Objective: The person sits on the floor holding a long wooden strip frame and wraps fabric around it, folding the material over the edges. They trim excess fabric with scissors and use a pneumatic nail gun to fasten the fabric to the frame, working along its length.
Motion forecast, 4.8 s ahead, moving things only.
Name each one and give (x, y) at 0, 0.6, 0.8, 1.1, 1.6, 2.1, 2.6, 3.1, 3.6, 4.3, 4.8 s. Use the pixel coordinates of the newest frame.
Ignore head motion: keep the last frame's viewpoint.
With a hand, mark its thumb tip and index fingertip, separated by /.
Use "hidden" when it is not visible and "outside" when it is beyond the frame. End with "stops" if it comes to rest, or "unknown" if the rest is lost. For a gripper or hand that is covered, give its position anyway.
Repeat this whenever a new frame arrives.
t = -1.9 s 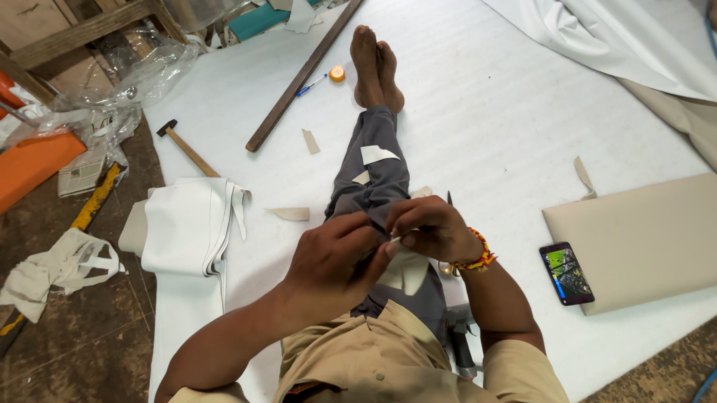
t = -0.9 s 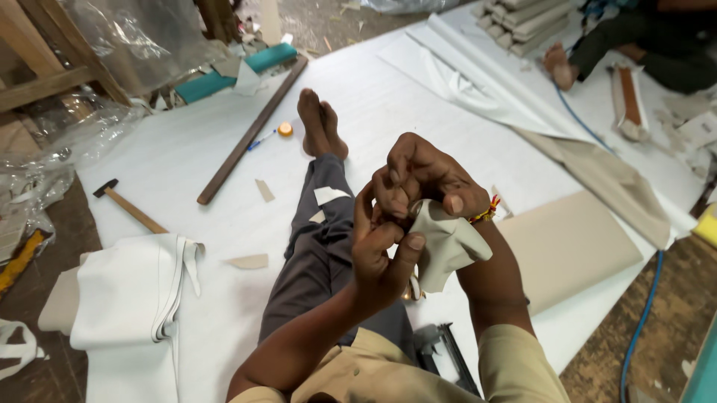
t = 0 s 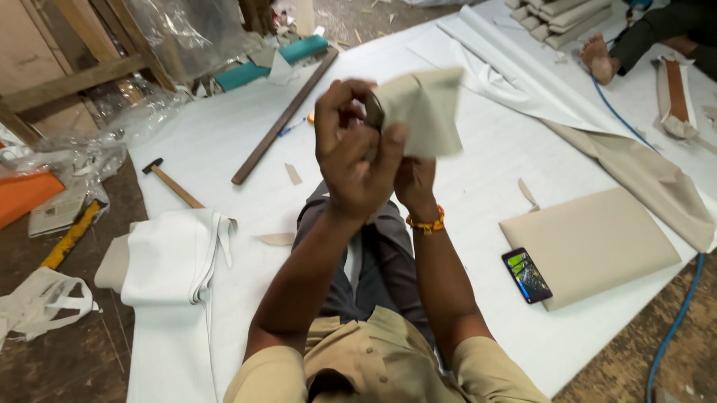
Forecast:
wooden strip wrapped in beige fabric: (409, 121) (375, 160) (363, 172) (368, 166) (373, 171) (361, 232) (366, 213) (367, 209) (358, 204) (346, 195) (343, 199)
left hand: (402, 136)/(379, 154) (382, 168)/(374, 175) (385, 172)/(376, 173) (391, 178)/(368, 178) (386, 163)/(377, 157) (385, 164)/(378, 166) (390, 177)/(395, 153) (383, 187)/(389, 151) (358, 198)/(361, 150) (346, 203)/(339, 152) (337, 193)/(327, 165)
right hand: (408, 151)/(398, 120) (381, 189)/(406, 151) (363, 172)/(365, 140) (385, 160)/(372, 145) (395, 141)/(392, 137) (400, 151)/(397, 147) (412, 163)/(402, 152) (398, 183)/(394, 176) (395, 186)/(403, 194) (350, 217)/(356, 218) (346, 222)/(350, 221)

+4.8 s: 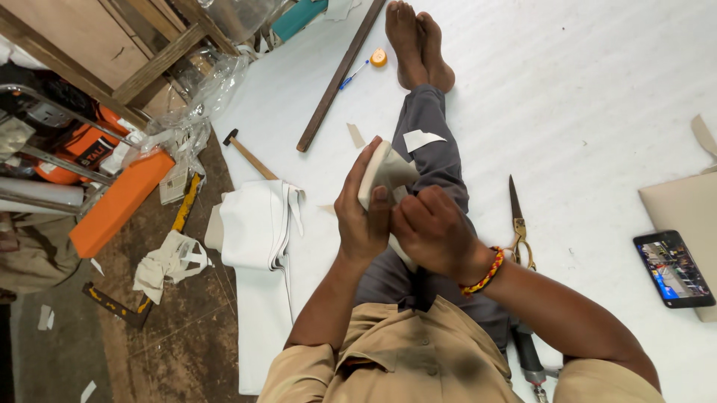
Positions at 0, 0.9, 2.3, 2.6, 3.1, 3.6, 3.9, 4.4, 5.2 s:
wooden strip wrapped in beige fabric: (390, 190) (404, 201) (396, 204) (389, 203) (397, 207) (385, 214) (386, 213) (392, 212) (399, 205)
grey and red pneumatic nail gun: (527, 353) (546, 330) (458, 188) (457, 180) (489, 182) (449, 173) (440, 171) (447, 167) (548, 185)
left hand: (379, 187)/(371, 146) (389, 166)/(381, 125) (378, 169)/(373, 119) (371, 157)/(343, 113) (390, 182)/(384, 133) (370, 189)/(374, 168) (370, 190)/(375, 166) (387, 174)/(384, 161) (400, 187)/(388, 138)
right hand: (395, 216)/(399, 215) (510, 337)/(538, 332) (458, 227)/(449, 195) (457, 215)/(449, 193) (477, 218)/(470, 197) (451, 217)/(446, 194) (447, 212)/(447, 200) (460, 209)/(454, 194) (531, 217)/(546, 181)

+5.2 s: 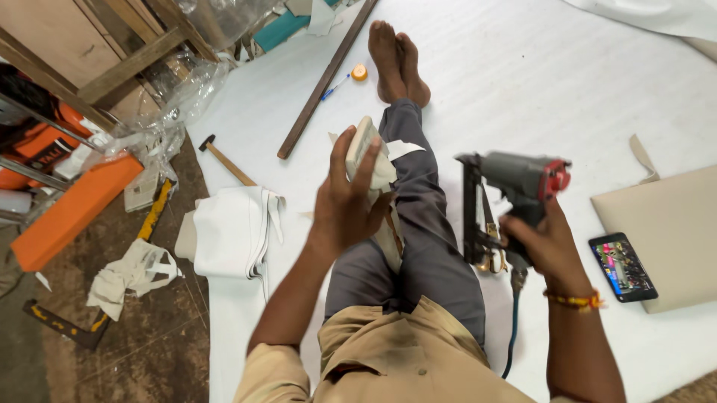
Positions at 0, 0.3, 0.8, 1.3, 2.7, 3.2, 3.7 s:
wooden strip wrapped in beige fabric: (384, 207) (377, 203) (369, 201) (351, 181) (366, 171) (373, 190) (378, 198)
grey and red pneumatic nail gun: (518, 190) (516, 247) (501, 247) (429, 217) (432, 204) (502, 216) (559, 314)
left hand: (385, 191)/(376, 142) (369, 155)/(361, 147) (350, 155)/(378, 128) (349, 132)/(359, 122) (372, 119)/(384, 110) (371, 123)/(385, 111) (366, 168)/(366, 114)
right hand: (503, 220)/(515, 188) (506, 266)/(522, 243) (490, 274)/(496, 251) (426, 256)/(414, 250) (426, 225)/(421, 233) (496, 241)/(491, 247) (537, 327)/(566, 323)

